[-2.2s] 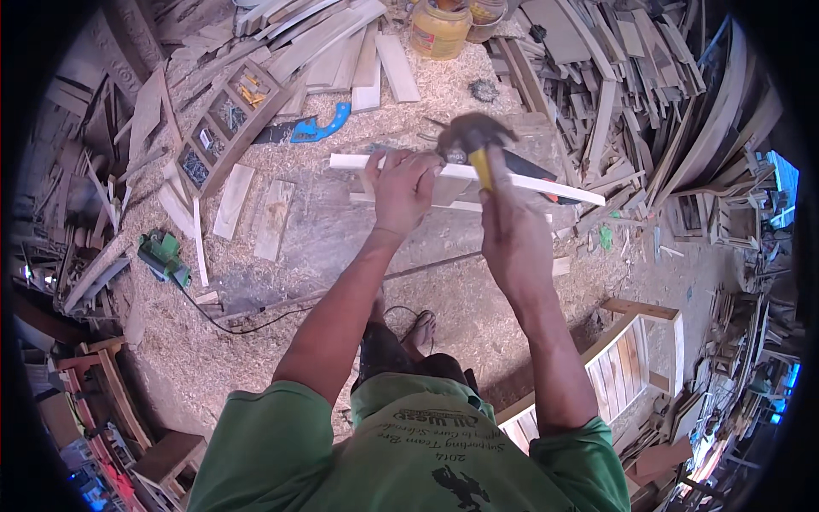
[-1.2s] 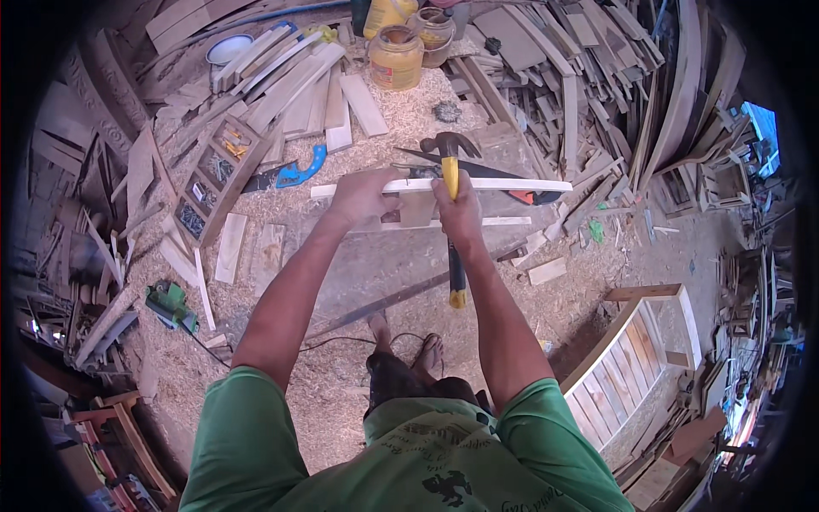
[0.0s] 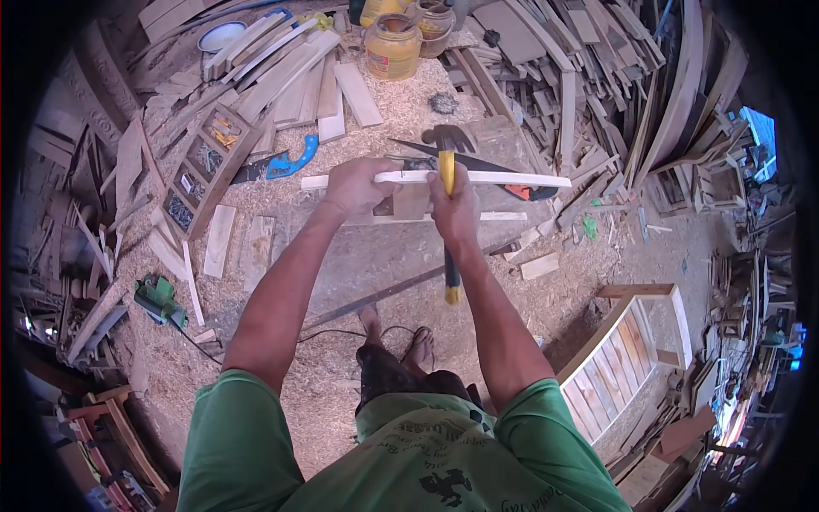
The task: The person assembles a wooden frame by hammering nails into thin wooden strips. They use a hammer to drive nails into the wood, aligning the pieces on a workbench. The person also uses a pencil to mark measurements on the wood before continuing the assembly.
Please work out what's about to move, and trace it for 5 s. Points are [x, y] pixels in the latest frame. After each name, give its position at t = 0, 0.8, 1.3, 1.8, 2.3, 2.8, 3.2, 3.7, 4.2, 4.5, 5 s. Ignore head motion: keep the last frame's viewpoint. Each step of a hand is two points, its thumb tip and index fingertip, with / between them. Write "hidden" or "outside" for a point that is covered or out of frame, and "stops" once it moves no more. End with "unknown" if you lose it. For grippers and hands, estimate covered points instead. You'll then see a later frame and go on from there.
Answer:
claw hammer with yellow and black handle: [448, 186] [579, 71] [539, 99] [601, 130] [611, 157] [555, 195] [461, 212] [488, 193] [486, 188] [485, 189] [459, 178]
wooden frame with two rails and two slats: [429, 195] [417, 201] [416, 204] [414, 206] [418, 206] [418, 207] [422, 203] [437, 203] [432, 203] [434, 200] [430, 188]
left hand: [398, 191]/[395, 175] [401, 194]/[399, 180] [398, 197]/[400, 185] [397, 201]/[398, 191] [397, 201]/[399, 185] [394, 208]/[402, 162] [405, 206]/[399, 164] [297, 174]/[289, 155] [187, 215]/[187, 217] [161, 207]/[163, 209] [404, 163]/[410, 163]
right hand: [434, 176]/[446, 171] [513, 127]/[569, 43] [498, 153]/[517, 93] [514, 178]/[566, 119] [527, 198]/[565, 146] [484, 219]/[540, 168] [451, 222]/[470, 190] [471, 189]/[481, 189] [471, 184]/[484, 178] [465, 186]/[470, 189] [446, 174]/[456, 174]

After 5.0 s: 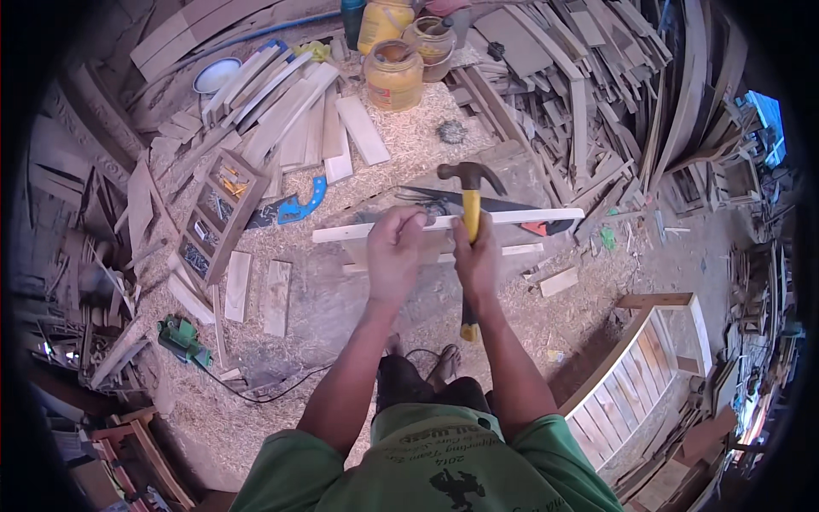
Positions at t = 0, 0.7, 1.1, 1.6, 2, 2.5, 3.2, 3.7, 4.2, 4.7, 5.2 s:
claw hammer with yellow and black handle: [471, 224] [475, 245] [479, 260] [492, 264] [499, 272] [496, 276] [613, 269] [623, 302] [603, 300] [601, 324] [493, 281]
wooden frame with two rails and two slats: [442, 239] [455, 248] [451, 249] [455, 246] [453, 246] [450, 250] [445, 251] [446, 254] [444, 256] [450, 257] [452, 259]
left hand: [413, 218]/[419, 218] [437, 235]/[438, 230] [441, 235]/[439, 231] [439, 240]/[432, 224] [441, 241]/[434, 226] [442, 241]/[438, 227] [443, 245]/[437, 228] [441, 249]/[432, 209] [442, 254]/[428, 209] [444, 252]/[430, 205] [443, 258]/[434, 213]
right hand: [457, 221]/[468, 218] [467, 250]/[483, 219] [486, 288]/[491, 241] [491, 284]/[503, 242] [500, 292]/[514, 247] [499, 289]/[510, 242] [546, 286]/[564, 246] [544, 304]/[578, 271] [535, 309]/[579, 266] [539, 315]/[579, 283] [490, 305]/[503, 270]

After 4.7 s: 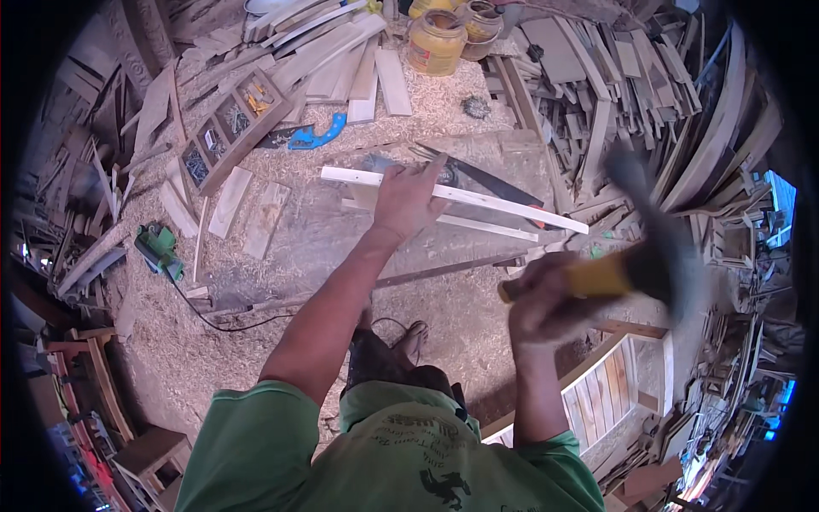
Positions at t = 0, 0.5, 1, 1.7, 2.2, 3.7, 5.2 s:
claw hammer with yellow and black handle: [595, 276] [487, 235] [518, 264] [477, 205] [486, 199] [516, 223] [493, 208]
wooden frame with two rails and two slats: [448, 209] [450, 211] [436, 212] [375, 203] [391, 202] [421, 198] [419, 193]
left hand: [443, 203]/[441, 154] [441, 208]/[443, 162] [385, 176]/[387, 183] [199, 184]/[197, 183] [198, 178]/[198, 185] [449, 173]/[452, 174] [433, 185]/[435, 169]
right hand: [534, 259]/[579, 228] [479, 260]/[498, 228] [511, 255]/[512, 245] [459, 218]/[473, 214] [470, 211]/[487, 208] [505, 233]/[524, 206] [489, 228]/[508, 195]

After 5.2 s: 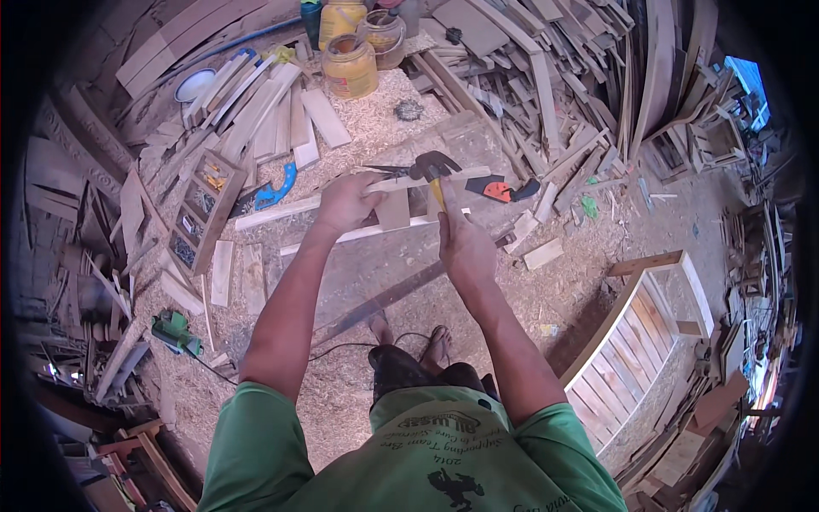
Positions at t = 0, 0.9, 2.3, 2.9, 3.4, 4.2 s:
claw hammer with yellow and black handle: [439, 198] [354, 262] [438, 202] [491, 131] [544, 165] [462, 233]
wooden frame with two rails and two slats: [374, 209] [377, 210] [372, 223] [367, 219] [372, 220] [356, 224]
left hand: [384, 197]/[381, 182] [385, 197]/[375, 184] [389, 205]/[384, 192] [387, 210]/[382, 195] [391, 214]/[387, 201] [406, 215]/[404, 199]
right hand: [443, 218]/[448, 181] [348, 267]/[360, 261] [442, 217]/[448, 169] [467, 182]/[475, 148] [477, 199]/[512, 144] [457, 245]/[471, 218]

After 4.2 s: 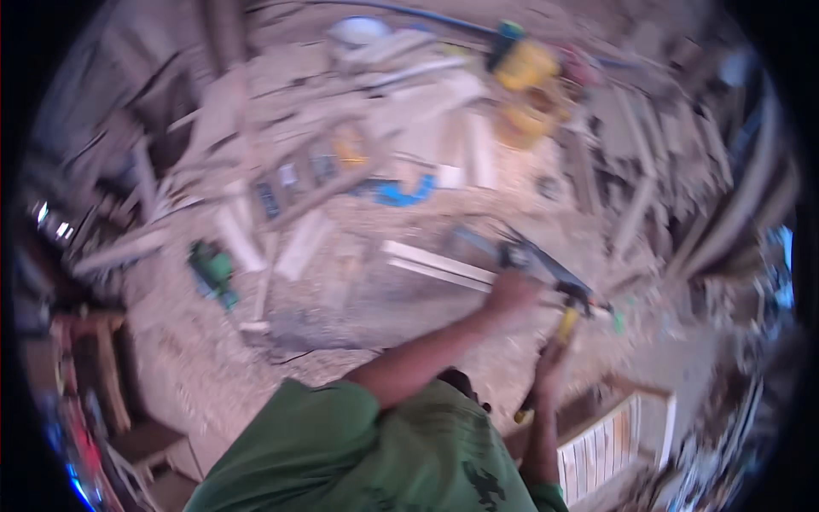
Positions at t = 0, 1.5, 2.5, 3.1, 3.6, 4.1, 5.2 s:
claw hammer with yellow and black handle: [563, 333] [561, 308] [588, 337] [572, 323] [577, 322] [668, 335] [684, 369]
wooden frame with two rails and two slats: [480, 278] [500, 280] [510, 291] [505, 287] stops
left hand: [539, 303]/[545, 290] [227, 193]/[228, 187] [530, 283]/[533, 279] [530, 286]/[534, 281] [529, 283]/[531, 270] [523, 284]/[520, 270] [523, 286]/[524, 266]
right hand: [556, 341]/[574, 325] [556, 316]/[570, 302] [575, 352]/[609, 322] [570, 347]/[585, 316] [569, 340]/[589, 310] [630, 354]/[672, 327] [619, 349]/[639, 330]

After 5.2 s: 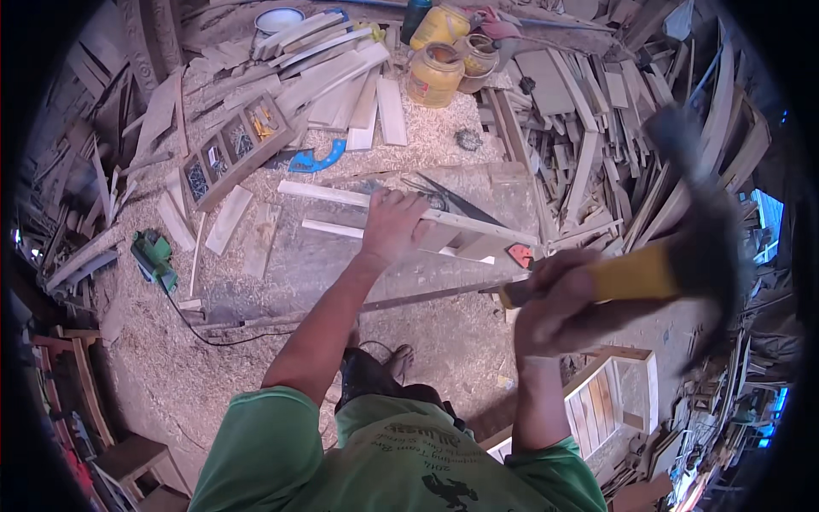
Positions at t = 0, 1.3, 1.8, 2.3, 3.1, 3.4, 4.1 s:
claw hammer with yellow and black handle: [630, 275] [529, 225] [492, 233] [472, 297] [519, 278] [517, 242] [511, 240]
wooden frame with two rails and two slats: [407, 225] [406, 229] [404, 231] [409, 233] [400, 247] stops
hand saw with orange and black handle: [476, 212] [476, 212] [476, 212] [476, 212] [502, 214] [509, 197] [508, 211]
left hand: [426, 225]/[424, 204] [427, 231]/[419, 217] [429, 231]/[425, 216] [416, 205]/[414, 203] [353, 351]/[345, 335] [397, 435]/[390, 430] [422, 420]/[418, 415]
right hand: [529, 262]/[550, 234] [499, 269]/[539, 227] [485, 280]/[518, 250] [465, 325]/[481, 308] [507, 300]/[512, 285] [508, 261]/[508, 247] [524, 274]/[529, 248]

